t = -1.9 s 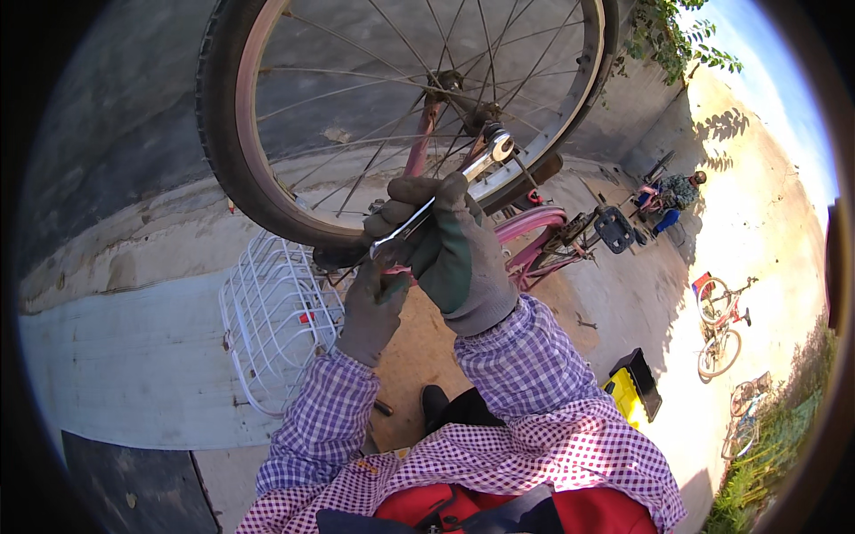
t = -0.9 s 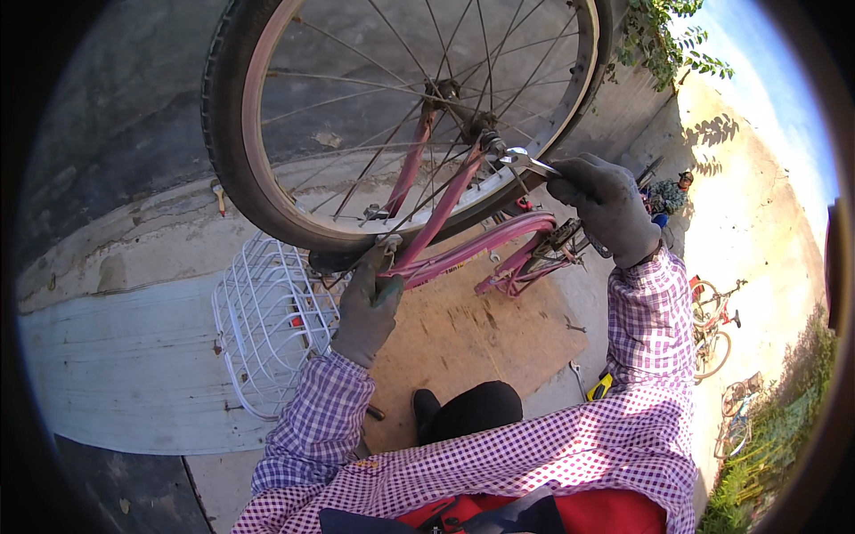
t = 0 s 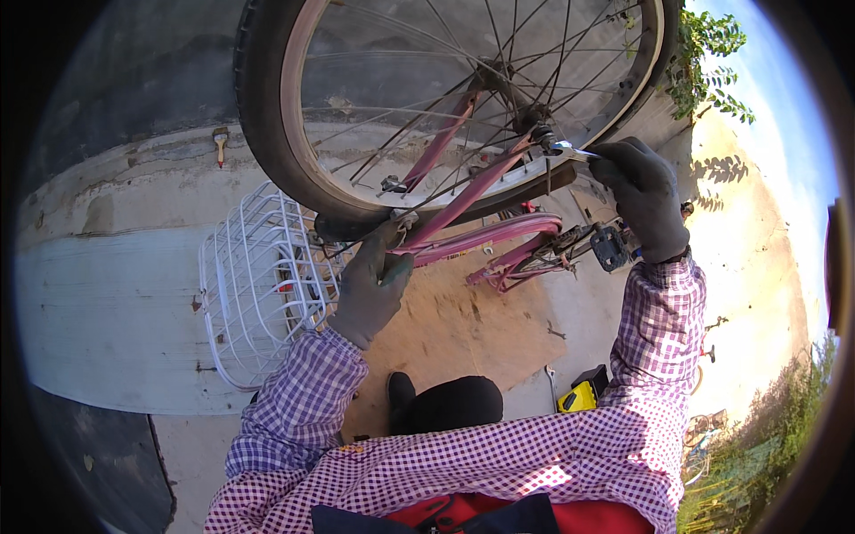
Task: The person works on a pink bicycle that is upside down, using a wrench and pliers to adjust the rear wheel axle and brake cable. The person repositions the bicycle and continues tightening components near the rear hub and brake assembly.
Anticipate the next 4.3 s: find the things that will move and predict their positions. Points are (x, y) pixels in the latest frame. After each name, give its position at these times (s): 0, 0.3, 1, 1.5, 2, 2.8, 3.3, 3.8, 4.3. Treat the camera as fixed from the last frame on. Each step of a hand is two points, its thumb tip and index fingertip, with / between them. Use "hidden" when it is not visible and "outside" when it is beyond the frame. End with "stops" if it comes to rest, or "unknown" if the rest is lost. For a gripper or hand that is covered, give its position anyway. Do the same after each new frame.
silver open-end wrench: (592, 156) (588, 158) (532, 191) (477, 218) (570, 187) (589, 162) (564, 165) (501, 187) (458, 206)
left hand: (409, 261)/(397, 221) (411, 261)/(398, 225) (410, 263)/(398, 227) (409, 264)/(395, 223) (411, 259)/(388, 278) (417, 267)/(388, 281) (419, 267)/(390, 283) (418, 280)/(404, 278) (406, 299)/(406, 281)
right hand: (599, 167)/(597, 151) (591, 165)/(591, 153) (523, 198)/(497, 200) (477, 236)/(440, 215) (564, 208)/(561, 197) (594, 172)/(589, 157) (564, 178)/(556, 165) (502, 190)/(467, 182) (456, 210)/(426, 200)

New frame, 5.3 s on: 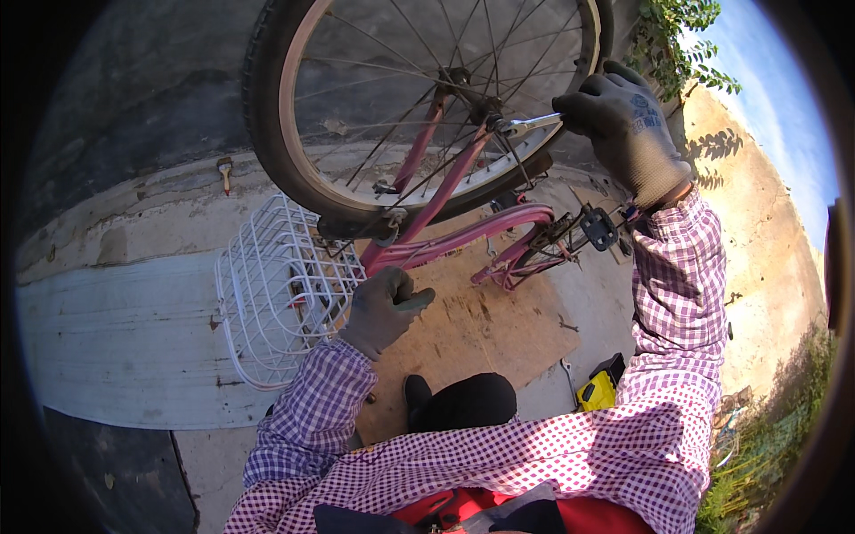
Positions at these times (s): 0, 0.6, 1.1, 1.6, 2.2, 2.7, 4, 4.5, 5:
silver open-end wrench: (552, 119) (556, 115) (554, 113) (548, 116) (520, 171) (467, 179) (582, 120) (575, 113) (558, 140)
left hand: (429, 297)/(400, 298) (435, 302)/(409, 299) (431, 309)/(419, 301) (424, 316)/(422, 298) (417, 279)/(392, 292) (411, 268)/(384, 280) (394, 254)/(369, 271) (396, 255)/(372, 271) (397, 256)/(375, 266)
right hand: (581, 113)/(566, 107) (586, 103)/(577, 105) (583, 102)/(578, 104) (565, 111)/(561, 102) (518, 185)/(508, 176) (468, 184)/(433, 176) (612, 117)/(595, 104) (597, 103)/(587, 102) (569, 144)/(563, 133)

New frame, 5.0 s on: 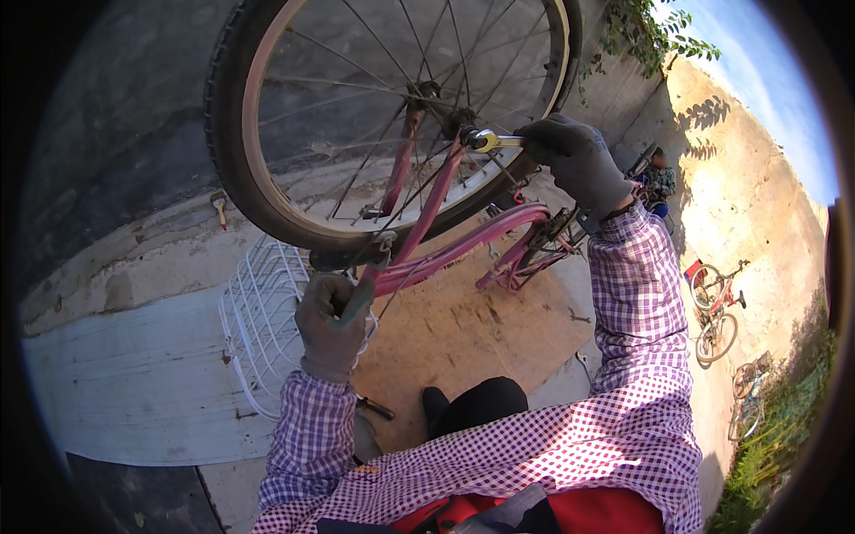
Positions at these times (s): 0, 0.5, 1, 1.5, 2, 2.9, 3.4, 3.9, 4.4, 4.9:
silver open-end wrench: (518, 142) (450, 190) (448, 225) (538, 175) (542, 152) (535, 141) (491, 184) (461, 190) (471, 198) (552, 178)
left hand: (368, 285)/(348, 297) (365, 283)/(357, 265) (362, 294)/(360, 283) (371, 288)/(365, 280) (352, 276)/(344, 262) unknown
right hand: (530, 145)/(523, 134) (442, 201)/(423, 205) (443, 242)/(433, 234) (542, 196)/(542, 187) (559, 162)/(551, 147) (543, 153)/(535, 141) (491, 194)/(473, 190) (464, 203)/(432, 198) (469, 221)/(443, 208) (566, 194)/(555, 177)

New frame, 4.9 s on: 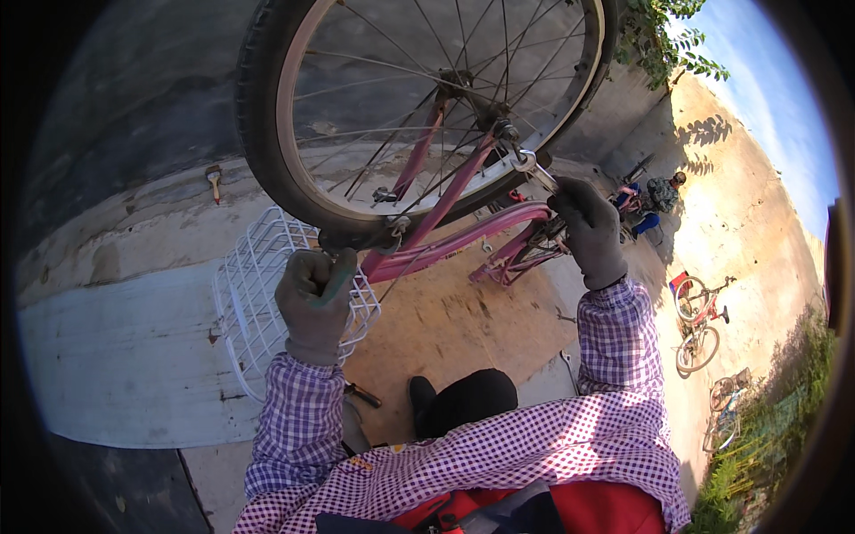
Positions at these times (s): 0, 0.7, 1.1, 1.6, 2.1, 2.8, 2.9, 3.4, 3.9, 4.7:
silver open-end wrench: (549, 183) (561, 142) (554, 150) (485, 188) (491, 198) (564, 157) (567, 146) (559, 132) (550, 134) (524, 171)
left hand: (348, 256)/(325, 281) (350, 257)/(326, 280) (352, 257)/(328, 279) (352, 258)/(330, 278) (355, 259)/(336, 273) (352, 260)/(339, 270) (351, 261)/(339, 271) (349, 262)/(337, 271) (350, 264)/(335, 271) (351, 265)/(340, 260)
right hand: (561, 200)/(553, 183) (587, 151)/(569, 130) (562, 159)/(555, 141) (475, 201)/(453, 196) (481, 219)/(460, 210) (582, 173)/(577, 153) (587, 158)/(581, 139) (586, 132)/(573, 120) (568, 136)/(560, 124) (523, 177)/(515, 172)

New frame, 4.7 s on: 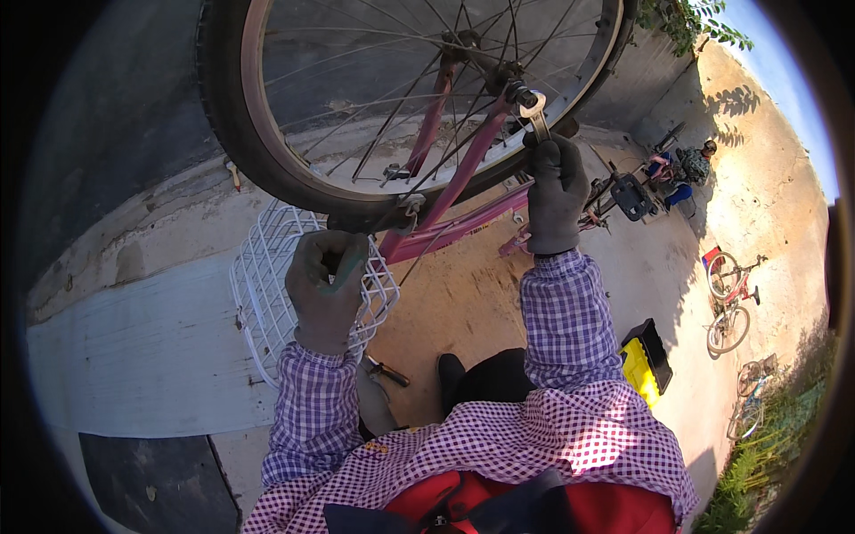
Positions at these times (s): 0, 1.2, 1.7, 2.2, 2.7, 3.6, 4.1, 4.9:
silver open-end wrench: (544, 138) (554, 141) (543, 147) (529, 154) (506, 165) (487, 165) (514, 163) (512, 133)
left hand: (360, 246)/(348, 242) (326, 213)/(312, 193) (333, 217)/(326, 202) (330, 210)/(320, 200) (326, 214)/(316, 201) (295, 199)/(294, 190) (289, 202)/(281, 196) (283, 214)/(281, 203)
right hand: (543, 144)/(535, 139) (550, 149)/(545, 136) (541, 153)/(532, 146) (525, 164)/(512, 161) (504, 176)/(483, 177) (484, 185)/(471, 187) (520, 186)/(514, 173) (528, 146)/(525, 133)

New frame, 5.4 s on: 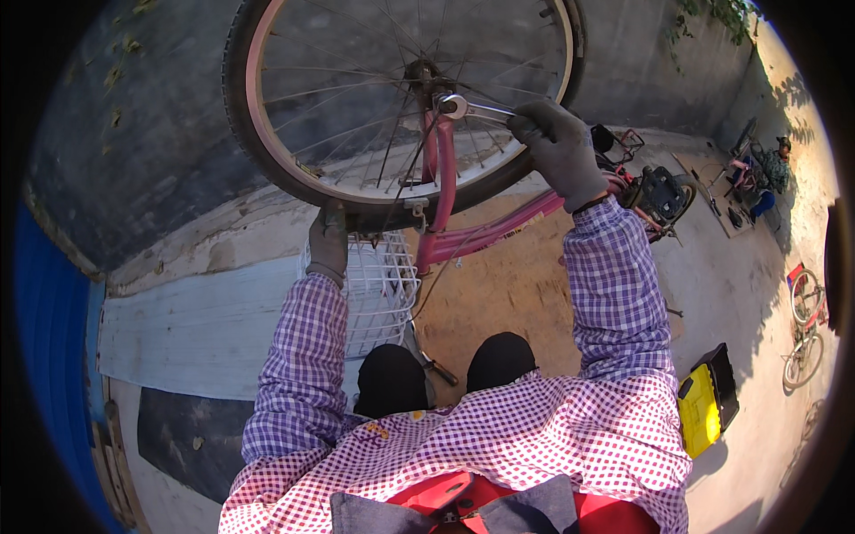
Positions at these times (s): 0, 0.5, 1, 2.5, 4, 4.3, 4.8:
silver open-end wrench: (500, 116) (510, 116) (521, 119) (529, 126) (525, 124) (518, 126) (501, 286)
left hand: (335, 216)/(334, 204) (334, 200)/(335, 198) (341, 207)/(339, 194) (356, 194)/(347, 190) (370, 173)/(373, 182) (361, 176)/(363, 180) (324, 194)/(332, 182)
right hand: (513, 124)/(516, 117) (518, 128)/(524, 126) (523, 137)/(527, 130) (526, 152)/(524, 140) (514, 146)/(513, 140) (513, 141)/(505, 145) (503, 300)/(497, 299)

